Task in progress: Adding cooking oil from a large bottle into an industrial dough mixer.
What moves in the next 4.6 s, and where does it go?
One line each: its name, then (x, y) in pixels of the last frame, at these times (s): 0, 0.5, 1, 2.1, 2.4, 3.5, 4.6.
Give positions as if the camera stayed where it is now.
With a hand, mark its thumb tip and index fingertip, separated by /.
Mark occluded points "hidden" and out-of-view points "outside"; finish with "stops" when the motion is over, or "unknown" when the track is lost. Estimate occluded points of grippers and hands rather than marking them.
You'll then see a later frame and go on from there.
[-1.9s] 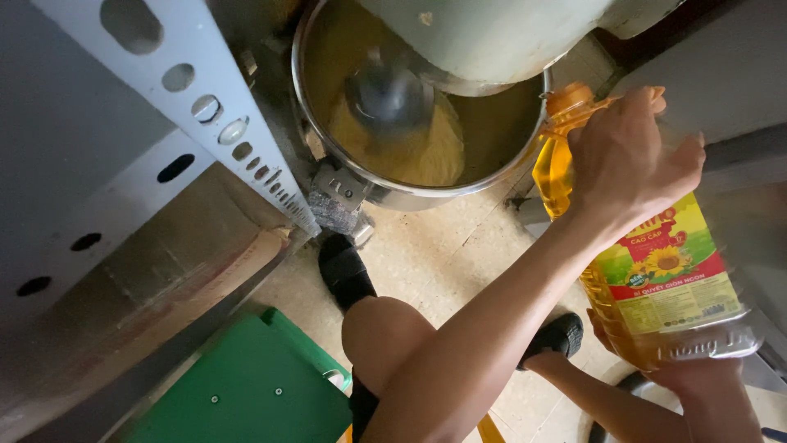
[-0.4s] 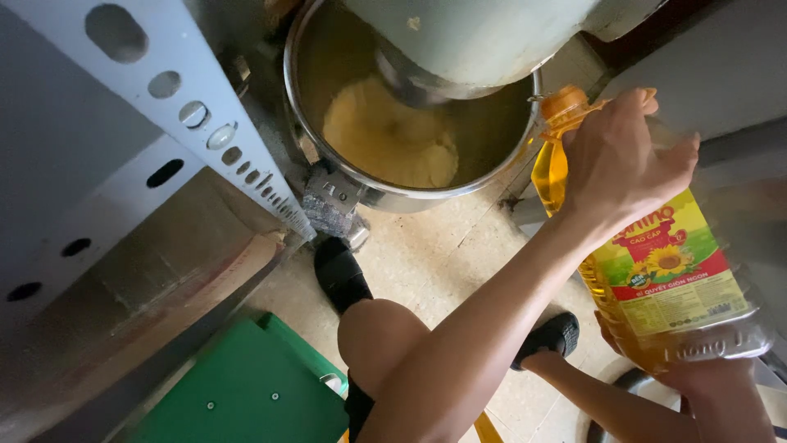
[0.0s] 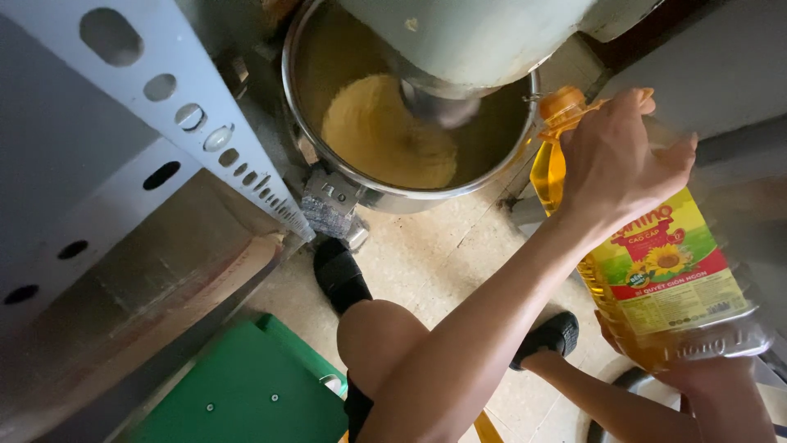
large plastic bottle of yellow cooking oil: (647, 240) (649, 244) (643, 240) (612, 215) (604, 211) (519, 238) (538, 199)
left hand: (694, 147)/(641, 97) (696, 147)/(644, 94) (697, 143)/(646, 95) (709, 146)/(667, 113) (705, 137)/(668, 118) (641, 248)/(616, 247) (540, 266)/(535, 250)
right hand: (700, 277)/(643, 269) (691, 281)/(640, 275) (683, 275)/(634, 264) (598, 347)/(589, 318) (568, 346)/(561, 319) (584, 196)/(579, 171) (595, 197)/(582, 150)

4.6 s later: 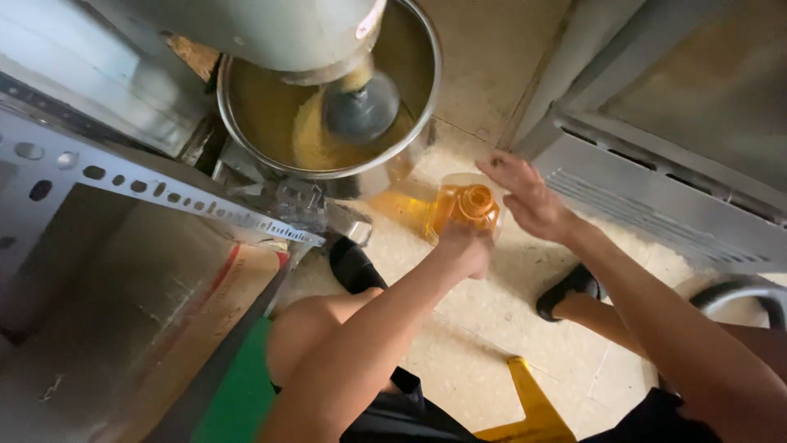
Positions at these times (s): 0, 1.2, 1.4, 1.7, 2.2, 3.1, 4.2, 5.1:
large plastic bottle of yellow cooking oil: (467, 212) (502, 265) (568, 243) (549, 204) (513, 221) (508, 207) (524, 208) (527, 210)
left hand: (480, 269)/(476, 256) (602, 214)/(560, 225) (725, 172)/(667, 200) (665, 136)/(621, 169) (538, 179)/(526, 148) (505, 145)/(485, 106) (499, 131)/(483, 104) (509, 139)/(489, 107)
right hand: (506, 200)/(476, 165) (504, 271)/(491, 263) (506, 270)/(493, 260) (509, 258)/(494, 248) (524, 243)/(505, 232) (558, 233)/(535, 220) (555, 250)/(545, 244) (555, 286)/(561, 245)

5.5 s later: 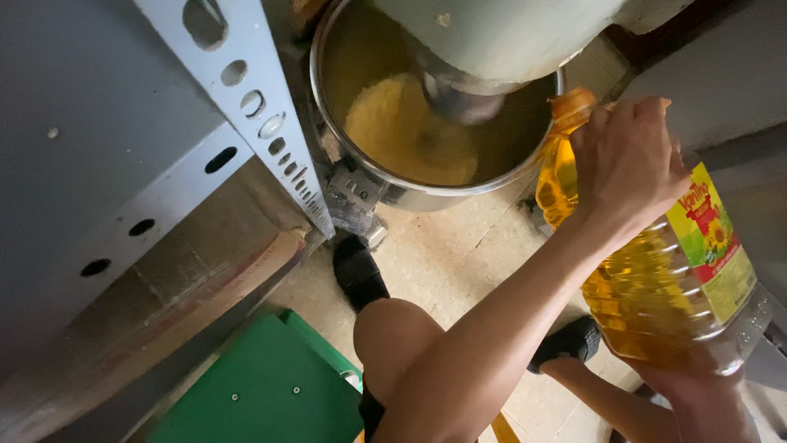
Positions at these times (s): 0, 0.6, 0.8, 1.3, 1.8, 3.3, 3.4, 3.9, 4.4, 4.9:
large plastic bottle of yellow cooking oil: (649, 244) (652, 242) (652, 243) (652, 244) (652, 246) (638, 216) (638, 217) (636, 215) (634, 212) (641, 220)
left hand: (675, 157)/(657, 103) (677, 153)/(658, 101) (676, 153)/(657, 103) (673, 154)/(657, 104) (673, 152)/(658, 104) (708, 141)/(684, 99) (714, 138)/(686, 98) (703, 135)/(682, 89) (697, 136)/(677, 92) (695, 143)/(680, 100)
right hand: (568, 368)/(613, 275) (671, 328)/(694, 275) (629, 326)/(648, 274) (626, 336)/(647, 266) (621, 321)/(632, 273) (671, 256)/(633, 236) (672, 255)/(632, 234) (672, 256)/(631, 242) (663, 258)/(634, 235) (674, 263)/(634, 245)

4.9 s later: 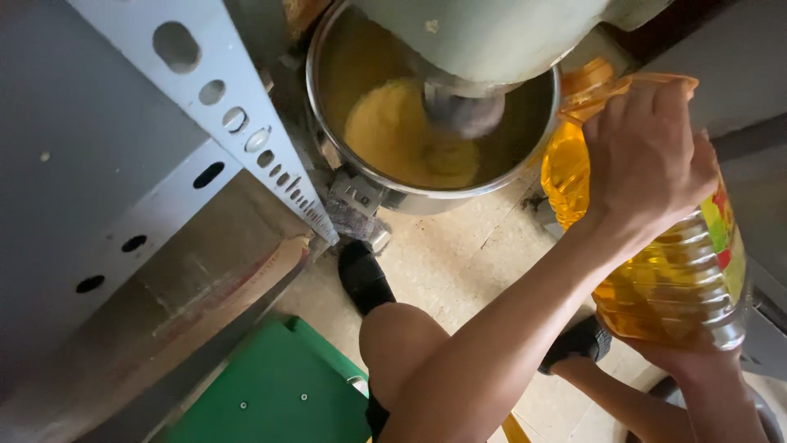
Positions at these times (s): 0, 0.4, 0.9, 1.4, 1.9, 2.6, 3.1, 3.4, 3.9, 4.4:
left hand: (702, 135)/(684, 92) (703, 137)/(687, 90) (702, 136)/(686, 86) (703, 138)/(688, 84) (698, 139)/(686, 93) (698, 141)/(688, 86) (690, 142)/(683, 91) (692, 147)/(680, 93) (686, 150)/(666, 91) (695, 166)/(659, 89)
right hand: (683, 258)/(641, 241) (691, 260)/(644, 241) (688, 259)/(643, 244) (683, 260)/(640, 243) (679, 259)/(635, 244) (680, 260)/(639, 243) (680, 263)/(640, 247) (685, 263)/(644, 245) (680, 265)/(645, 248) (695, 304)/(680, 274)

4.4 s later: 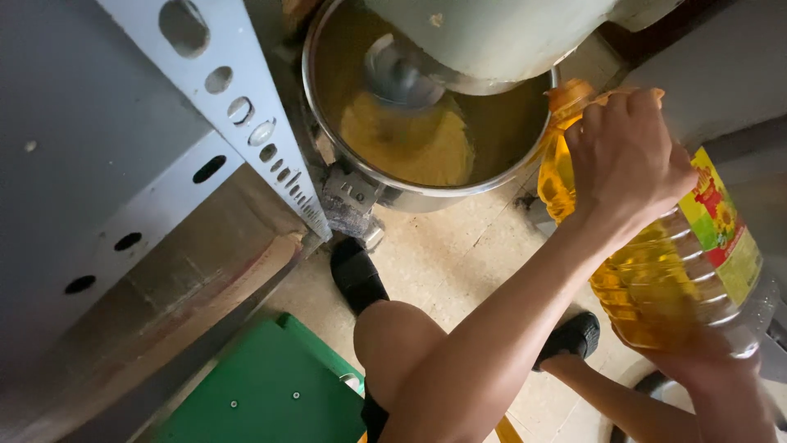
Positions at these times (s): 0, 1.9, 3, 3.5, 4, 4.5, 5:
large plastic bottle of yellow cooking oil: (647, 225) (657, 229) (662, 234) (661, 235) (660, 234) (632, 214) (635, 218)
left hand: (683, 171)/(649, 95) (681, 149)/(659, 95) (684, 150)/(661, 100) (683, 153)/(658, 103) (682, 153)/(658, 104) (686, 139)/(671, 92) (691, 139)/(671, 102)
right hand: (681, 305)/(666, 275) (706, 295)/(710, 252) unknown

